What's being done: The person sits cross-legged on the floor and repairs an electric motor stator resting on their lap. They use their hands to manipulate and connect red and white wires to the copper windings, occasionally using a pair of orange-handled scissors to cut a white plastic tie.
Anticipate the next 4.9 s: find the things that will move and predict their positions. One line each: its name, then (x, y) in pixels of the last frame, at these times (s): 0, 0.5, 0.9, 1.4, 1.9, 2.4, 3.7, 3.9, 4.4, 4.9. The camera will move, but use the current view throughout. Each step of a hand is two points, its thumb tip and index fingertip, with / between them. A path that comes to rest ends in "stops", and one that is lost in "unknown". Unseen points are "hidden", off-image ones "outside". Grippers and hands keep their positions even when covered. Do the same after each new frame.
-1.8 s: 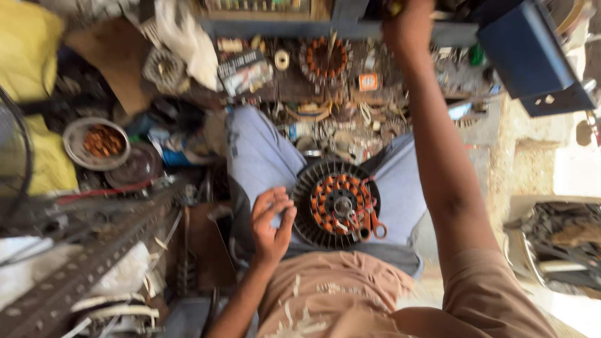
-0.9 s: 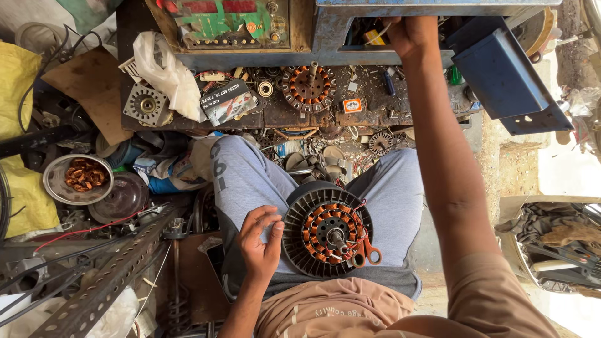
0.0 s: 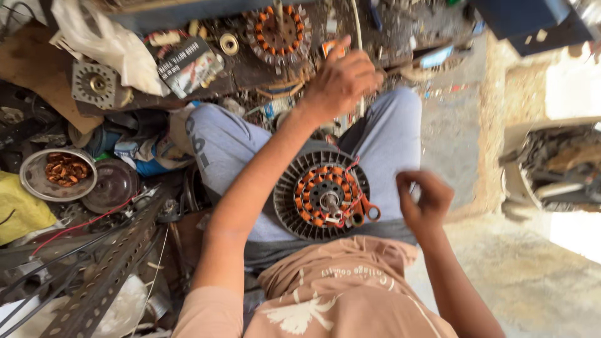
orange-handled scissors: (363, 208) (382, 217) (397, 210) (414, 130) (394, 111) (395, 108) (411, 101) (404, 98) (410, 100) (402, 101)
long white plastic tie: (358, 38) (355, 43) (345, 32) (364, 22) (372, 22) (377, 21) (375, 12) stops
left hand: (374, 80)/(376, 84) (371, 97)/(365, 88) (367, 71)/(358, 69) (373, 68)/(370, 70) (378, 80)/(374, 85) (379, 78)/(376, 82) (388, 65)/(384, 62) (392, 75)/(387, 72) (394, 70)/(388, 68) (388, 71)/(388, 72)
right hand: (397, 179)/(396, 173) (370, 226)/(380, 200) (387, 222)/(394, 207) (390, 143)/(397, 118) (374, 125)/(370, 108) (372, 123)/(370, 107) (387, 118)/(390, 110) (382, 117)/(384, 105) (382, 114)/(385, 101) (377, 112)/(371, 97)

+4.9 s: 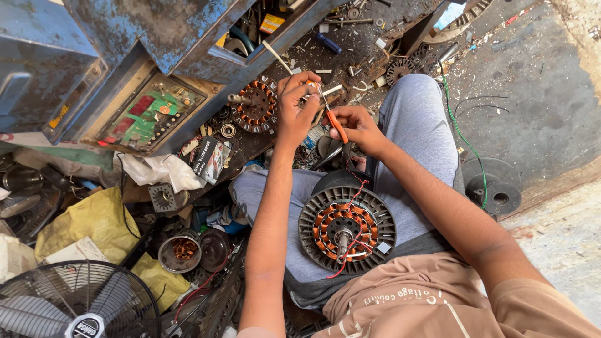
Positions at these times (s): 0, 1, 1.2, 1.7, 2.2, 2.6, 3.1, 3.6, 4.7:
orange-handled scissors: (333, 121) (333, 116) (332, 116) (332, 115) (341, 90) (360, 46) hidden hidden hidden
long white plastic tie: (279, 59) (283, 64) (282, 64) (278, 63) (275, 66) (318, 44) hidden hidden hidden
short white tie piece: hidden hidden hidden hidden hidden (264, 142) (292, 218) hidden hidden
copper-wound motor stator: (346, 231) (346, 231) (346, 231) (346, 231) (346, 231) (346, 231) (346, 231) (346, 231) (314, 191)
left hand: (317, 97)/(319, 96) (316, 92)/(317, 99) (318, 91)/(314, 101) (310, 89)/(308, 102) (305, 95)/(309, 103) (272, 149)/(263, 136) (283, 216)/(282, 213) (330, 229)/(322, 223) (326, 209)/(325, 203)
right hand: (328, 133)/(321, 120) (328, 129)/(324, 123) (326, 127)/(323, 124) (328, 125)/(333, 129) (333, 99)/(337, 88) (353, 48)/(361, 25) (373, 112)/(376, 108) (349, 222)/(347, 221) (350, 209)/(348, 205)

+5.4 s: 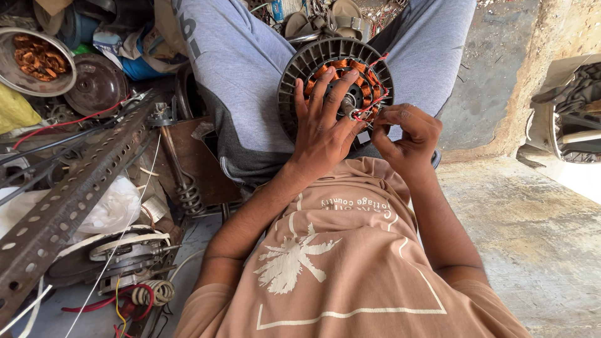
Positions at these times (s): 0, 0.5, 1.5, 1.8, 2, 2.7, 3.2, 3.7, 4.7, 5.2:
left hand: (365, 125)/(353, 121) (364, 123)/(351, 125) (360, 121)/(350, 124) (360, 119)/(351, 123) (358, 119)/(351, 122) (350, 130)/(345, 127) (358, 118)/(375, 82) (356, 119)/(368, 79) (359, 118)/(365, 93) (353, 120)/(348, 106)
right hand: (380, 125)/(381, 122) (380, 124)/(378, 120) (378, 123)/(381, 124) (375, 124)/(375, 121) (375, 124)/(374, 121) (379, 116)/(380, 113) (379, 115)/(381, 113) (372, 115)/(373, 112) (366, 115)/(368, 106) (382, 115)/(386, 110)

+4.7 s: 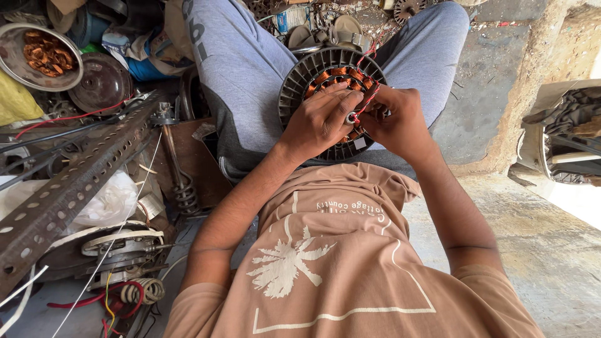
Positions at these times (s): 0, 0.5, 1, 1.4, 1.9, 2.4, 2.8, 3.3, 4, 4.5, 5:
copper-wound motor stator: (340, 103) (341, 101) (340, 98) (340, 100) (337, 99) (332, 97) (331, 97) (328, 97) stops
left hand: (353, 119)/(360, 93) (347, 119)/(343, 104) (359, 115)/(353, 112) (359, 120)/(353, 119) (353, 119)/(353, 116) (357, 119)/(354, 118) (352, 120)/(350, 118) (346, 119)/(350, 115) (344, 120)/(337, 121) (347, 119)/(346, 116) (342, 122)/(346, 117)
right hand: (360, 115)/(362, 106) (375, 115)/(379, 111) (370, 123)/(381, 121) (372, 122)/(378, 116) (364, 123)/(365, 116) (375, 117)/(378, 116) (356, 125)/(363, 108) (355, 120)/(358, 110) (365, 110)/(361, 97) (362, 117)/(362, 113) (358, 119)/(354, 116)

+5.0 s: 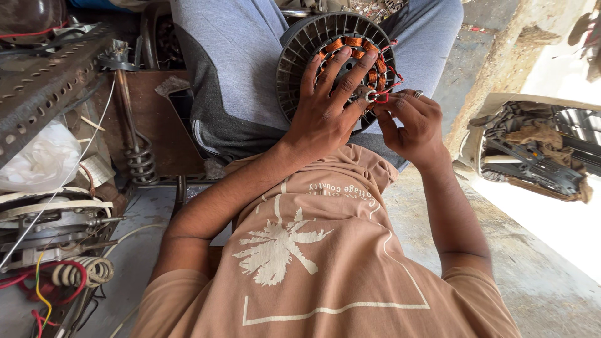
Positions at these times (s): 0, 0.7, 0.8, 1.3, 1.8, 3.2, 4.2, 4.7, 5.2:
left hand: (362, 105)/(365, 101) (357, 108)/(359, 105) (360, 108)/(359, 103) (357, 107)/(357, 100) (356, 107)/(356, 103) (359, 108)/(358, 107) (356, 106)/(352, 105) (355, 108)/(353, 107) (356, 108)/(351, 110)
right hand: (379, 105)/(379, 101) (377, 99)/(380, 92) (379, 98)/(378, 91) (366, 109)/(370, 105) (369, 112)/(376, 104) (371, 102)/(375, 102) (367, 117)/(373, 113) (370, 115)/(373, 109) (372, 118)/(372, 116)

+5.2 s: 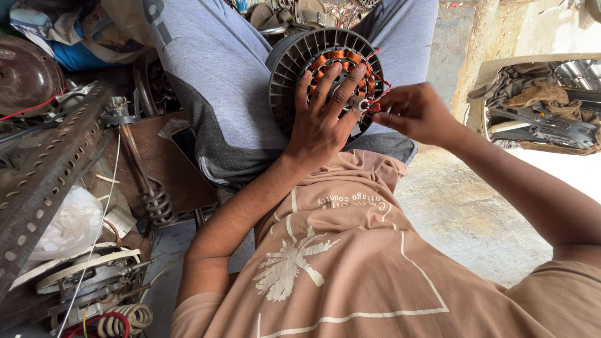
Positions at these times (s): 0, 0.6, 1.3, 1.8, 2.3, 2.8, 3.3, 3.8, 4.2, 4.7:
right hand: (376, 117)/(376, 115) (381, 104)/(375, 98) (384, 108)/(380, 98) (377, 107)/(382, 102) (374, 109)/(376, 108) (376, 115)/(379, 109) (373, 108)/(378, 111) (374, 116)/(375, 130) (379, 114)/(383, 113) (375, 114)/(384, 113)

